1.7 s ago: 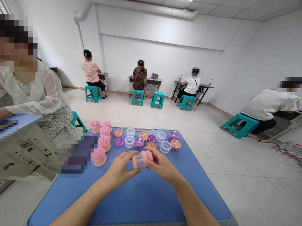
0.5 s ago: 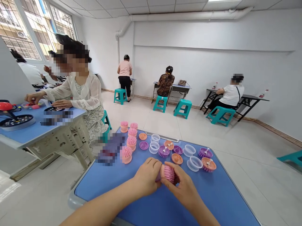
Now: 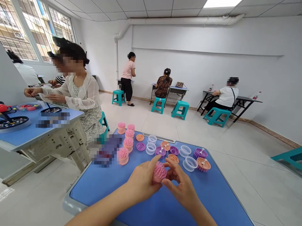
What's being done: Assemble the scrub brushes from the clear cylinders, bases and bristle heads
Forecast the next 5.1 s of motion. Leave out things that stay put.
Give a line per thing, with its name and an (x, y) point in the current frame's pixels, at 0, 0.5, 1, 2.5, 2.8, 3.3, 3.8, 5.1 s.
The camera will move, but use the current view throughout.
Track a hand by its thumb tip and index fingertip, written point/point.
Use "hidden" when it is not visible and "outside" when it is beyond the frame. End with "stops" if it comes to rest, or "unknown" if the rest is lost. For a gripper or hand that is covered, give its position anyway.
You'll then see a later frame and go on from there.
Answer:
pink scrub brush: (159, 173) (116, 173) (119, 171) stops
clear cylinder: (151, 149) (151, 149) (151, 149) (151, 149) (151, 149) (151, 149) (151, 147) (162, 148)
purple bristle head: (160, 151) (160, 151) (160, 151) (160, 151) (160, 151) (160, 151) (161, 151) (177, 148)
left hand: (158, 183)/(160, 159) (120, 174)/(113, 158) (120, 179)/(113, 164) (171, 171)/(176, 171) (173, 176)/(179, 176) (154, 150)/(155, 143) (152, 151)/(145, 139) (168, 151)/(160, 143)
right hand: (162, 177)/(163, 160) (166, 173)/(162, 164) (171, 169)/(165, 165) (179, 161)/(175, 159) (178, 161)/(172, 160) (176, 161)/(171, 159) (160, 157)/(163, 145) (174, 152)/(179, 143)

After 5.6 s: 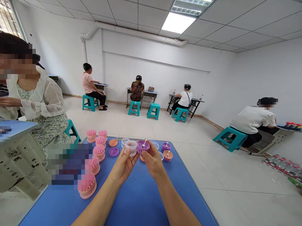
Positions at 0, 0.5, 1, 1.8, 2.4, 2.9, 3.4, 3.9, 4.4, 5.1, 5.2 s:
clear cylinder: (131, 148) (131, 147) (129, 149) (132, 151) (135, 153) (136, 153) (135, 153) (136, 155) (136, 154) stops
purple bristle head: (143, 148) (145, 147) (147, 147) (141, 151) (143, 152) (145, 153) (143, 153) stops
left hand: (130, 148)/(132, 143) (130, 148)/(131, 142) (126, 147)/(127, 141) (133, 151)/(131, 142) (136, 150)/(135, 149) (139, 153)/(137, 149) (138, 153)/(136, 147) (140, 158)/(138, 147) (140, 157)/(137, 147) stops
right hand: (143, 151)/(145, 140) (146, 150)/(146, 142) (145, 150)/(146, 140) (139, 156)/(139, 144) (141, 156)/(140, 145) (142, 154)/(141, 150) (141, 156)/(139, 148) (146, 147)/(143, 158) (147, 148)/(141, 153) (145, 148)/(139, 153) (145, 149)/(140, 149)

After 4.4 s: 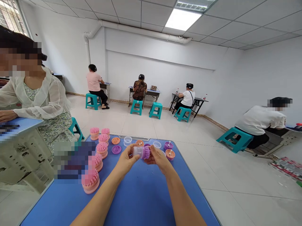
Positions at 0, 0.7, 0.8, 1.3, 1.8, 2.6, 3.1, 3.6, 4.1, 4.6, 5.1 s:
left hand: (142, 155)/(139, 145) (142, 155)/(139, 146) (141, 154)/(138, 146) (140, 154)/(138, 146) (140, 155)/(138, 146) (140, 156)/(139, 148) (141, 154)/(140, 152) (139, 154)/(138, 156) (138, 153)/(139, 156) (138, 153)/(139, 156) (129, 151)/(128, 147)
right hand: (149, 146)/(143, 151) (147, 146)/(142, 150) (147, 147)/(142, 147) (145, 148)/(142, 148) (144, 150)/(142, 149) (142, 153)/(141, 150) (141, 152)/(140, 151) (141, 152)/(140, 150) (140, 151)/(139, 153) (140, 151)/(139, 155) (141, 149)/(142, 151)

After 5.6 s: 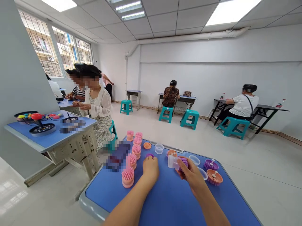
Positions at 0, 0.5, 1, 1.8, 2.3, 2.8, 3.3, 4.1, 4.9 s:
clear cylinder: (173, 162) (172, 163) (172, 163) (178, 161) stops
purple base: (149, 156) (155, 161) (162, 167) (169, 160) (172, 159) (173, 161) stops
left hand: (155, 164)/(156, 162) (162, 176)/(160, 164) (161, 173)/(160, 159) (174, 169)/(171, 152) (178, 169)/(174, 155) (180, 172)/(177, 155) (180, 173)/(177, 156) (179, 172)/(177, 156) (178, 170)/(177, 158)
right hand: (177, 158)/(178, 159) (177, 158)/(177, 159) (175, 160)/(176, 160) (184, 157)/(181, 158) (185, 157)/(181, 157) (184, 158)/(180, 157) (181, 159)/(179, 157) (182, 158)/(182, 162) (183, 162)/(180, 154)

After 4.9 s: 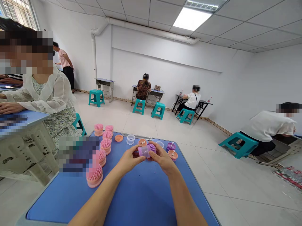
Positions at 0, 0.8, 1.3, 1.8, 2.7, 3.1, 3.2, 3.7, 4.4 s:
clear cylinder: (146, 151) (149, 155) (147, 151) (147, 152) (141, 150) (138, 153) (136, 155) (117, 167) (116, 150)
purple bristle head: (151, 150) (154, 156) (152, 150) (153, 150) (147, 149) (146, 149) (140, 152) (121, 162) (117, 145)
purple base: (141, 152) (145, 155) (142, 152) (143, 153) (137, 152) (134, 156) (133, 158) (115, 170) (115, 152)
left hand: (146, 158)/(145, 147) (145, 161)/(149, 148) (146, 158)/(145, 146) (147, 160)/(146, 147) (142, 156)/(140, 147) (141, 156)/(142, 143) (154, 173)/(161, 165) (178, 205)/(178, 206) (176, 192)/(170, 191)
right hand: (149, 150)/(148, 143) (151, 145)/(150, 151) (149, 149)/(148, 147) (149, 149)/(148, 147) (143, 150)/(145, 142) (142, 150)/(147, 141) (134, 158)/(138, 146) (117, 169)/(120, 155) (114, 150)/(117, 137)

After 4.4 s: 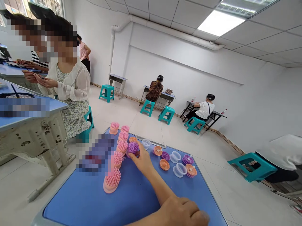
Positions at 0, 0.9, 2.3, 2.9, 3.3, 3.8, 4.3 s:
clear cylinder: (146, 144) (146, 144) (146, 141) (159, 161) (157, 165) (160, 171) (158, 173)
pink bristle head: (158, 151) (157, 149) (177, 160) (178, 164) (178, 170) (174, 173) (171, 173)
left hand: (211, 224)/(201, 220) (161, 164)/(166, 162) (149, 144)/(142, 134) (161, 165)/(157, 147) (166, 174)/(159, 159) (172, 182)/(166, 166) (168, 183)/(166, 167)
right hand: (131, 153)/(134, 140) (156, 155)/(157, 145) (172, 164)/(177, 151) (174, 169)/(178, 154) (175, 178)/(173, 161) (172, 183)/(169, 167) (171, 177)/(165, 164)

